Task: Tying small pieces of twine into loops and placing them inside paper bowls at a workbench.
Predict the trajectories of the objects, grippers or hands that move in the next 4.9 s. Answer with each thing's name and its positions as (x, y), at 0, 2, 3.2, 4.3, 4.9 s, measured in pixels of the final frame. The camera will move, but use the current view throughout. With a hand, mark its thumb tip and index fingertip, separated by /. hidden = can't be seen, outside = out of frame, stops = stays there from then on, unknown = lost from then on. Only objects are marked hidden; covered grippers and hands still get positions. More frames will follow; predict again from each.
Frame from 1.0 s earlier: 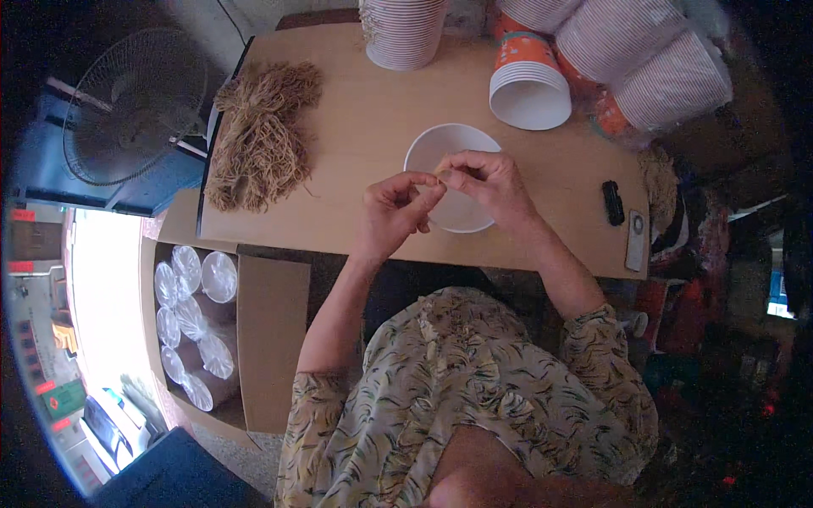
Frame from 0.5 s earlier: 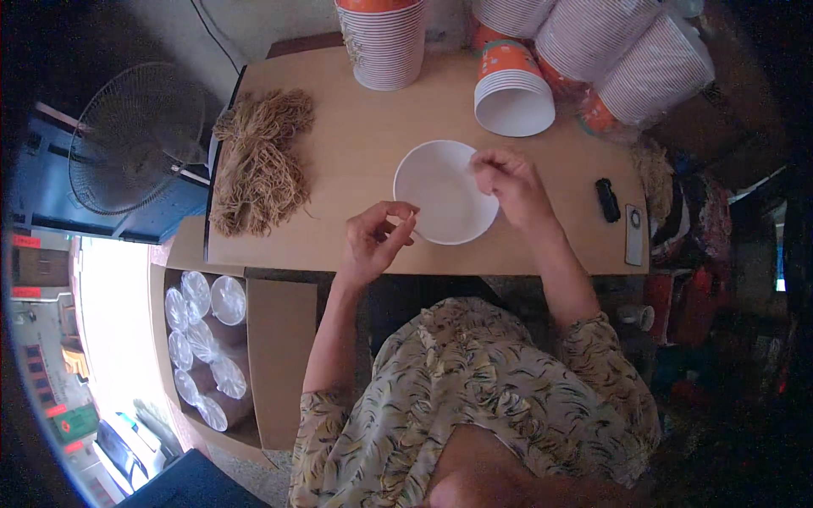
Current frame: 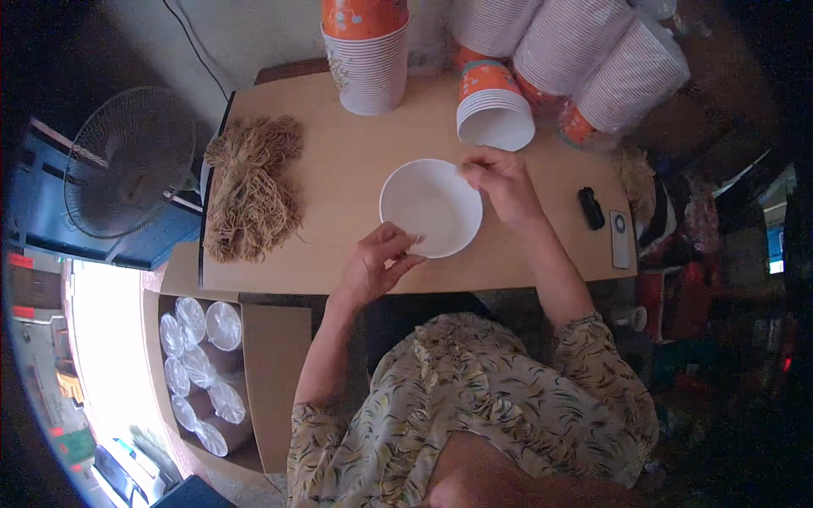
orange patterned paper bowl with white interior: (431, 208) outside outside outside outside
short piece of tan twine: (438, 208) outside (316, 48) (322, 36) (328, 39)
left hand: (416, 257)/(415, 244) outside (310, 97)/(314, 96) (341, 44)/(332, 50) (337, 52)/(329, 48)
right hand: (464, 168)/(459, 164) outside outside (746, 261)/(723, 298) (728, 402)/(707, 378)

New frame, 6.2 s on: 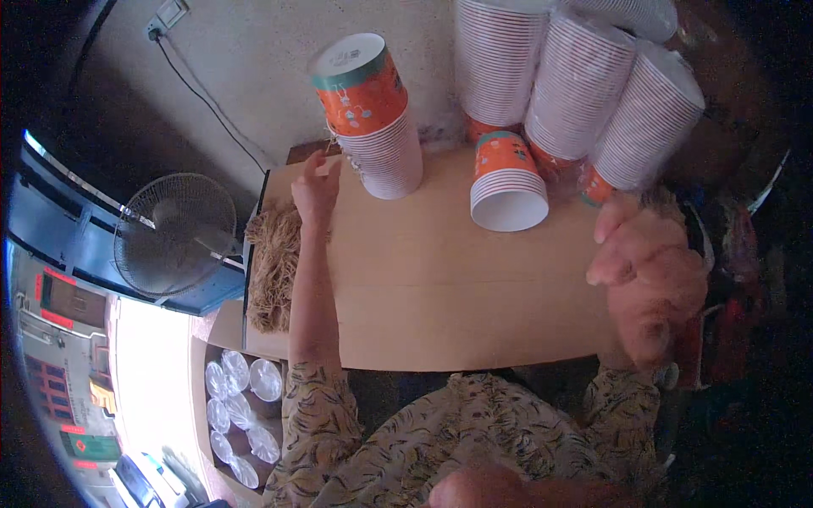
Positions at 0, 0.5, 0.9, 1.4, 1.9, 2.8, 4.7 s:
orange patterned paper bowl with white interior: (509, 210) (509, 210) (509, 210) (502, 205) (507, 230) (435, 348) (409, 330)
left hand: (328, 163)/(323, 159) (334, 140)/(336, 145) (404, 191)/(404, 190) (471, 203)/(462, 201) (469, 232)/(465, 219) (417, 329)/(419, 317) (372, 276)/(379, 266)
right hand: (618, 328)/(624, 290) (573, 223)/(564, 215) (547, 204)/(554, 201) (535, 201)/(541, 198) (538, 241)/(545, 206) (453, 384)/(464, 314) (431, 356)/(444, 313)

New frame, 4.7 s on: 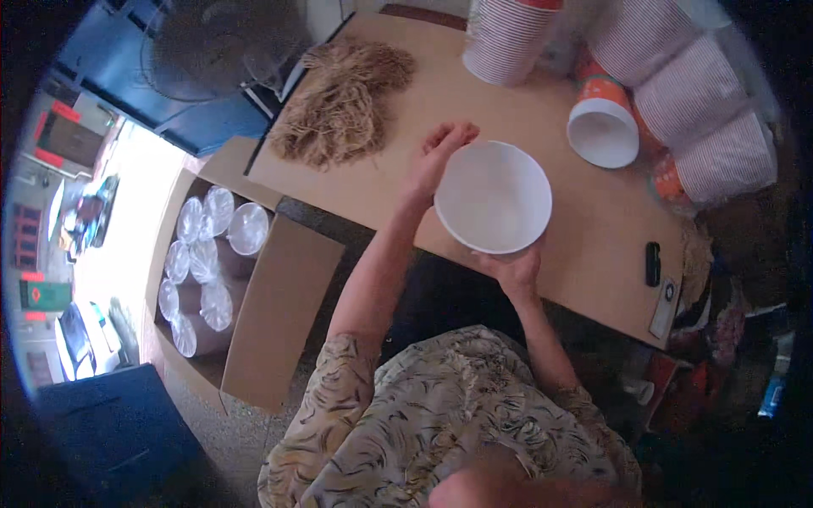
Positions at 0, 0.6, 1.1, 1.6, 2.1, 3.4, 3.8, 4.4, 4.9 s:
orange patterned paper bowl with white interior: (493, 198) (484, 174) (484, 174) (484, 174) (484, 174) (475, 209) (476, 209) (481, 208) (510, 172)
short piece of tan twine: hidden (338, 150) (427, 259) (492, 293) (494, 288) (482, 252) (481, 253) (479, 253) (499, 229)
left hand: (462, 130)/(469, 126) (346, 147)/(342, 150) (452, 288)/(449, 280) (483, 294)/(480, 293) (486, 289)/(484, 295) (453, 274)/(457, 265) (451, 270)/(460, 262) (456, 272)/(460, 261) (482, 230)/(502, 217)
right hand: (476, 251)/(512, 209) (474, 254)/(510, 226) (440, 268)/(428, 251) (503, 298)/(504, 295) (502, 294)/(500, 293) (489, 249)/(498, 247) (488, 249)/(497, 249) (486, 250)/(493, 250) (513, 224)/(514, 222)

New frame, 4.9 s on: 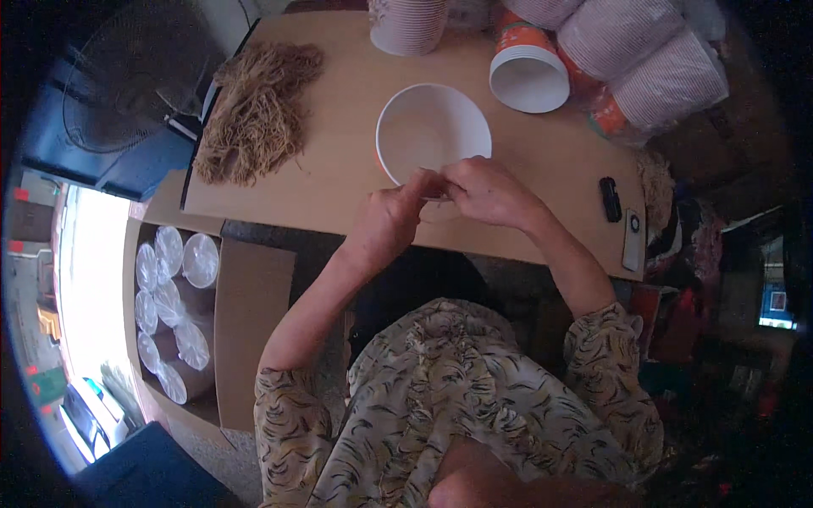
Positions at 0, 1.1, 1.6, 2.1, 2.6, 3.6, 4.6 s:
orange patterned paper bowl with white interior: (433, 137) (457, 126) (459, 123) (448, 124) (448, 125) (431, 128) (431, 128)
short piece of tan twine: (436, 198) (477, 166) (481, 172) (468, 172) (464, 192) (463, 179) (478, 171)
left hand: (417, 203)/(434, 184) (456, 181)/(466, 147) (461, 174)/(463, 136) (451, 177)/(458, 140) (456, 177)/(464, 149) (431, 171)/(440, 152) (456, 168)/(457, 187)
right hand: (449, 189)/(450, 187) (491, 163)/(491, 152) (473, 180)/(469, 190) (471, 174)/(464, 184) (485, 189)/(469, 189) (484, 194)/(487, 200) (503, 168)/(493, 160)

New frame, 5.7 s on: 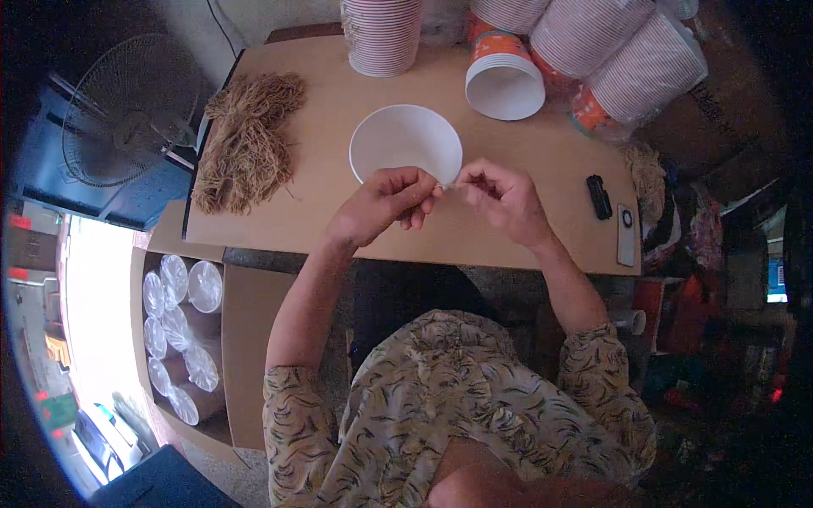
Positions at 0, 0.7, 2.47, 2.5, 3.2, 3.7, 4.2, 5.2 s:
short piece of tan twine: (447, 187) (441, 187) (432, 196) (431, 195) (427, 195) (431, 197) (434, 198) (439, 197)
left hand: (429, 182)/(435, 200) (427, 198)/(433, 196) (424, 210)/(426, 200) (425, 209)/(425, 199) (410, 200)/(413, 197) (424, 197)/(425, 196) (424, 201)/(428, 197) (429, 206)/(432, 204)
right hand: (463, 193)/(461, 186) (449, 177)/(449, 182) (437, 184)/(434, 194) (436, 185)/(434, 195) (443, 182)/(440, 185) (433, 213)/(439, 199) (443, 206)/(443, 201) (452, 181)/(448, 195)

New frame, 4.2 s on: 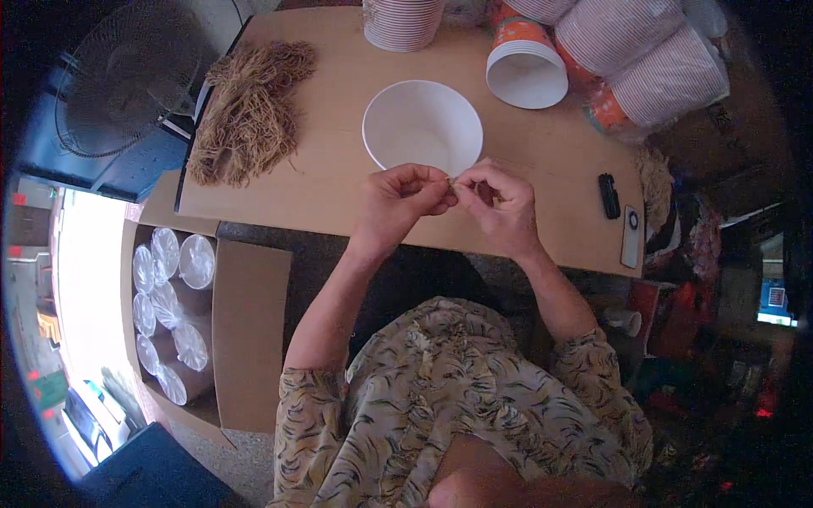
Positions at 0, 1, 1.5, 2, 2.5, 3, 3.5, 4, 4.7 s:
left hand: (442, 183)/(446, 180) (447, 189)/(449, 187) (443, 187)/(444, 183) (441, 187)/(443, 186) (443, 192)/(443, 186) (444, 192)/(444, 188) (448, 193)/(447, 190) (447, 186)/(449, 188) (454, 189)/(462, 176)
right hand: (461, 191)/(462, 185) (473, 165)/(467, 179) (459, 184)/(456, 186) (456, 190)/(454, 193) (456, 193)/(454, 192) (466, 190)/(461, 193) (462, 186)/(456, 188) (474, 178)/(466, 175) (475, 167)/(470, 166)

